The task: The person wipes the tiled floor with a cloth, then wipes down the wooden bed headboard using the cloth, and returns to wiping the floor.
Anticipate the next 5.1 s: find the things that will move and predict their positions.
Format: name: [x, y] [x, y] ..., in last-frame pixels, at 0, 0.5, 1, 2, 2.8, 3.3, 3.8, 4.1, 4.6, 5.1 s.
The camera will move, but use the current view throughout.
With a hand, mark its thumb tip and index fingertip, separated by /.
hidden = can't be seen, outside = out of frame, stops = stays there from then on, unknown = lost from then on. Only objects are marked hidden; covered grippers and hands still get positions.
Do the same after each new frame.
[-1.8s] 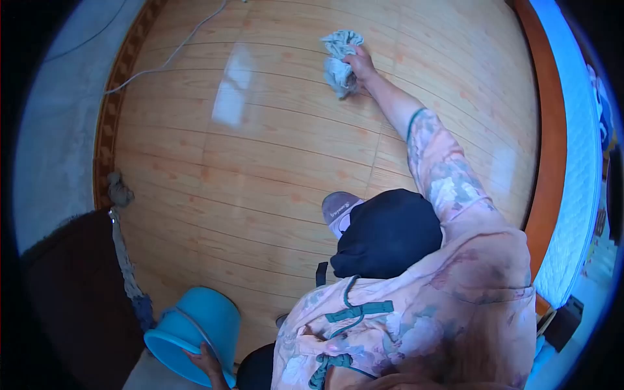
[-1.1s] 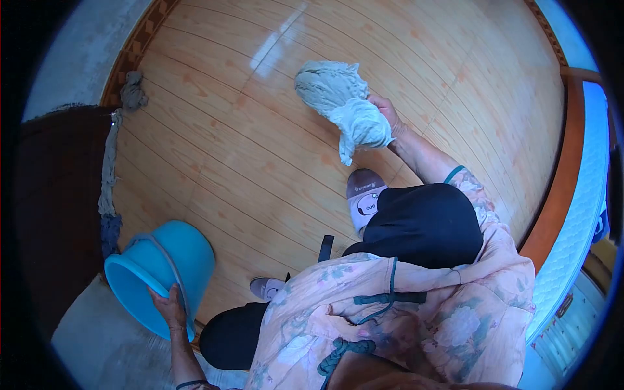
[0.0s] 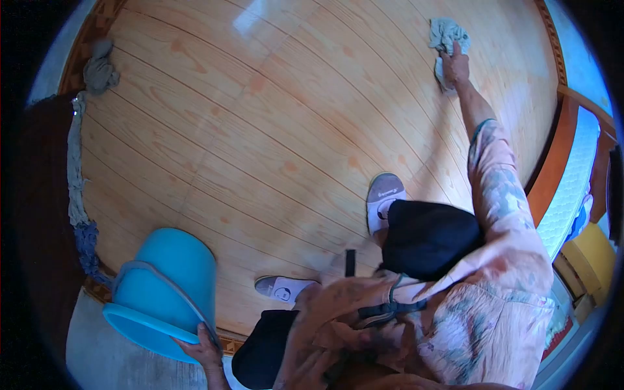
pale grey cleaning cloth: [448, 49] [245, 193] [343, 48] [473, 324] [442, 389] [444, 364] [464, 328] [480, 321] [454, 269] [431, 278]
left hand: [198, 325]/[170, 322] [200, 327]/[170, 323] [199, 324]/[175, 319] outside/[277, 376] outside [454, 378]/[446, 366] [526, 320]/[523, 306] [538, 275]/[537, 260] [505, 164]/[503, 149] [489, 169]/[495, 149]
right hand: [439, 51]/[452, 41] [255, 203]/[236, 204] [355, 69]/[351, 45] [478, 323]/[478, 309] outside/[442, 383] [453, 361]/[441, 359] [471, 326]/[463, 324] [486, 320]/[477, 318] [458, 273]/[453, 275] [433, 272]/[430, 278]

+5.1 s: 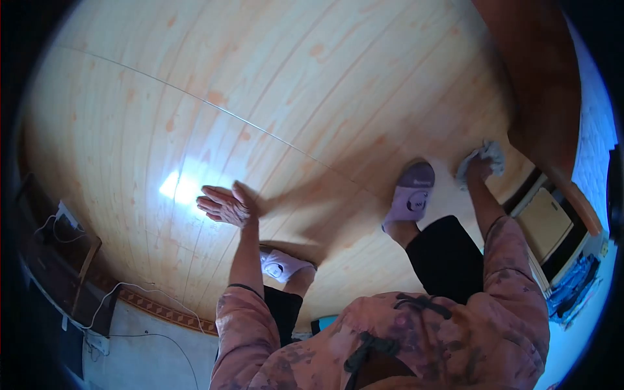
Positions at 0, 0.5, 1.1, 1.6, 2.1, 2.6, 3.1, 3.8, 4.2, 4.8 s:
pale grey cleaning cloth: [483, 161] [231, 91] [423, 47] [497, 102] outside [134, 115] [459, 36] outside [107, 66] outside
left hand: [237, 182]/[202, 191] [238, 184]/[202, 192] [228, 175]/[196, 180] [195, 140]/[163, 152] stops
right hand: [478, 153]/[485, 157] [230, 119]/[232, 94] [433, 57]/[441, 45] [498, 82]/[505, 99] outside [129, 109]/[117, 101] [460, 55]/[471, 44] outside [117, 76]/[100, 78] outside

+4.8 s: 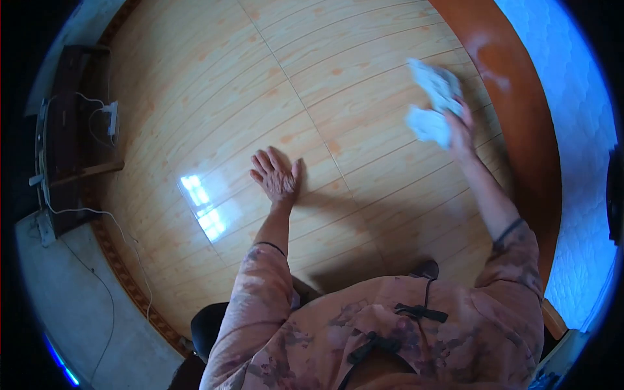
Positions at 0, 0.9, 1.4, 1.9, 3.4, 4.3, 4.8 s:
pale grey cleaning cloth: [435, 103] [373, 95] [293, 120] [497, 237] [350, 165] [387, 184] [224, 149]
left hand: [299, 162]/[267, 149] [299, 162]/[267, 148] [299, 162]/[269, 150] [300, 161]/[269, 148] [293, 163]/[269, 148] [386, 213]/[400, 197] [227, 168]/[216, 155]
right hand: [444, 112]/[447, 96] [373, 127]/[369, 105] [309, 131]/[302, 105] [493, 241]/[502, 236] [413, 179]/[424, 160] stops

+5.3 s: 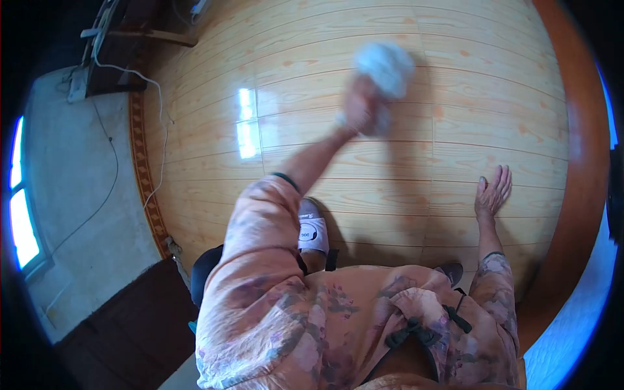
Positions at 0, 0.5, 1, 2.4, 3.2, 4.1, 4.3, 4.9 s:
pale grey cleaning cloth: [380, 80] [392, 157] [263, 85] [305, 33] [479, 54] [329, 85] [420, 106] [521, 249]
left hand: [375, 98]/[374, 85] [374, 173]/[384, 160] [267, 80]/[258, 77] [310, 17]/[300, 19] [479, 61]/[484, 50] [336, 71]/[330, 68] [434, 100]/[431, 89] [391, 89]/[377, 72]
right hand: [484, 178]/[502, 165] [484, 177]/[500, 165] [485, 177]/[502, 164] [485, 180]/[505, 165] [485, 180]/[506, 165] [485, 182]/[505, 173] [477, 162]/[493, 146] [531, 255]/[534, 248]

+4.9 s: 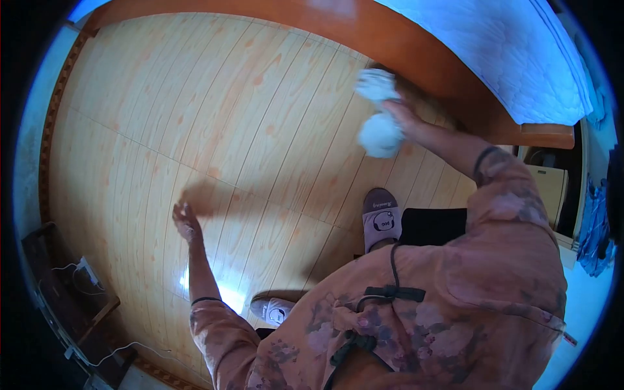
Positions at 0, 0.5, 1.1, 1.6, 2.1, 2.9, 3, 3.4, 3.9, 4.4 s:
pale grey cleaning cloth: [379, 112] [442, 132] [220, 32] [150, 125] [384, 80] [136, 126] [135, 158] [175, 114] [403, 95] [191, 136]
left hand: [186, 203]/[175, 204] [182, 199]/[162, 212] stops
right hand: [383, 105]/[380, 96] [428, 116]/[452, 124] [213, 48]/[214, 37] [156, 128]/[147, 121] [381, 79]/[397, 80] [147, 136]/[137, 134] [149, 165]/[137, 165] [188, 118]/[174, 109] [391, 97]/[406, 87] [201, 156]/[191, 144]

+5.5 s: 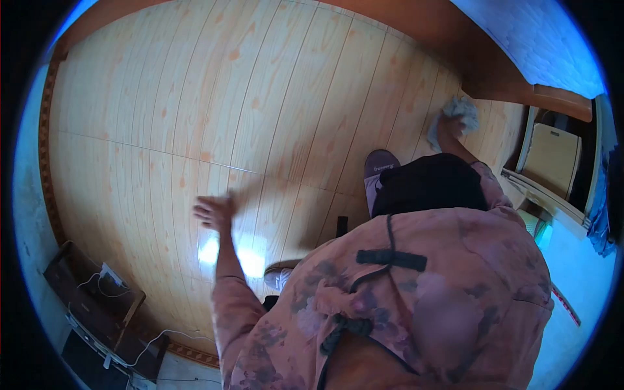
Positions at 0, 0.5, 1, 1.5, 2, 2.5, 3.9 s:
pale grey cleaning cloth: [455, 118] [271, 133] [370, 53] [416, 58] [205, 115] [187, 163] [202, 172]
left hand: [231, 194]/[197, 199] [266, 200]/[221, 197] unknown
right hand: [442, 112]/[462, 115] [288, 151]/[274, 143] [380, 66]/[379, 47] [404, 51]/[424, 44] [225, 130]/[207, 122] [191, 156]/[175, 141] [254, 134]/[240, 117]

